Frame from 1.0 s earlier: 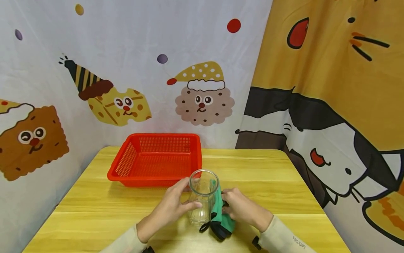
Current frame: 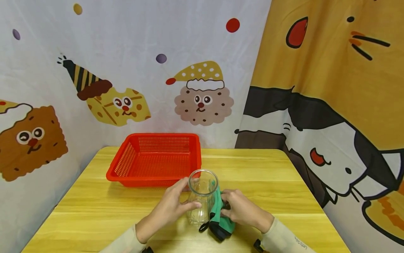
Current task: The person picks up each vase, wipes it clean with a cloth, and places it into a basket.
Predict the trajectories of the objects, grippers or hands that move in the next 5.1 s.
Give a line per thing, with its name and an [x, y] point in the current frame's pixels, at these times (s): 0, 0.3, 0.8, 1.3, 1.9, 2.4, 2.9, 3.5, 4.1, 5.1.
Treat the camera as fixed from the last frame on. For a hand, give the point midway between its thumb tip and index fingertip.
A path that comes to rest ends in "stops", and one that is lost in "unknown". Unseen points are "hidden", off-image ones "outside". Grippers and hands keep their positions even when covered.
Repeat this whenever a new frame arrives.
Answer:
green cloth with black trim: [220, 217] [220, 217] [219, 216] [218, 213] [217, 209] [217, 203] stops
right hand: [219, 212] [218, 211] [218, 210] [219, 207] [217, 201] [217, 194] [219, 191] [218, 192] [218, 194] [218, 197]

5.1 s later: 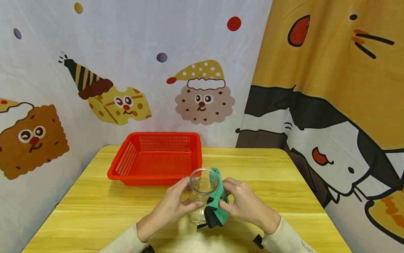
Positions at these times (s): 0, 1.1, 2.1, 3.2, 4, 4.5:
green cloth with black trim: [217, 202] [218, 207] [219, 213] [220, 216] [219, 209] [220, 203]
right hand: [219, 197] [221, 203] [222, 209] [219, 210] [218, 200] [220, 193]

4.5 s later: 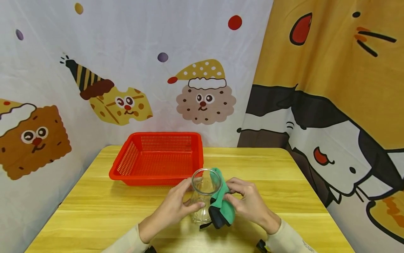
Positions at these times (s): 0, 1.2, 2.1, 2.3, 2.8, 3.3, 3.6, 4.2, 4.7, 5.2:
green cloth with black trim: [222, 203] [221, 204] [223, 216] [223, 216] [223, 216] [223, 216] [223, 216] [222, 212] [221, 207] [221, 201]
right hand: [221, 193] [221, 198] [224, 210] [224, 210] [225, 211] [224, 210] [223, 209] [223, 206] [223, 199] [223, 193]

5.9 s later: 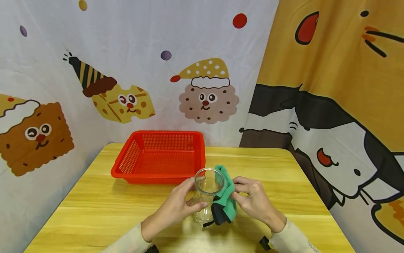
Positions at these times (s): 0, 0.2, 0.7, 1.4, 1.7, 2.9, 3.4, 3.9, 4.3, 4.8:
green cloth with black trim: [225, 199] [226, 198] [230, 192] [239, 176] [244, 175] [245, 190] [245, 190] [249, 191] stops
right hand: [228, 192] [230, 191] [235, 186] [246, 172] [249, 169] [240, 189] [240, 189] [230, 177] [213, 169] [204, 172]

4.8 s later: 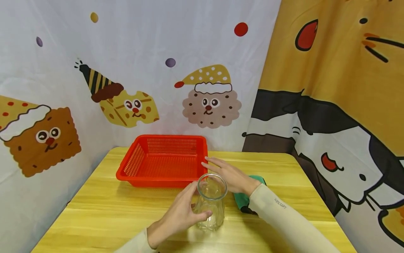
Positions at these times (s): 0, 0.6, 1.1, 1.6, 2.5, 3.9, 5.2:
clear glass vase: [211, 202] [209, 205] [204, 210] [192, 197] [182, 158] [173, 144] [171, 158]
left hand: [212, 197] [211, 201] [206, 205] [195, 195] [181, 161] [176, 146] [175, 159]
right hand: [207, 175] [205, 172] [202, 166] [201, 167] [200, 164] stops

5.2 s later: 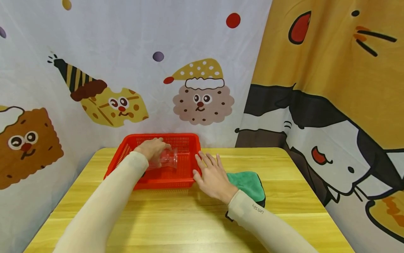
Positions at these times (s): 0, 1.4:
left hand: [166, 159] [175, 157]

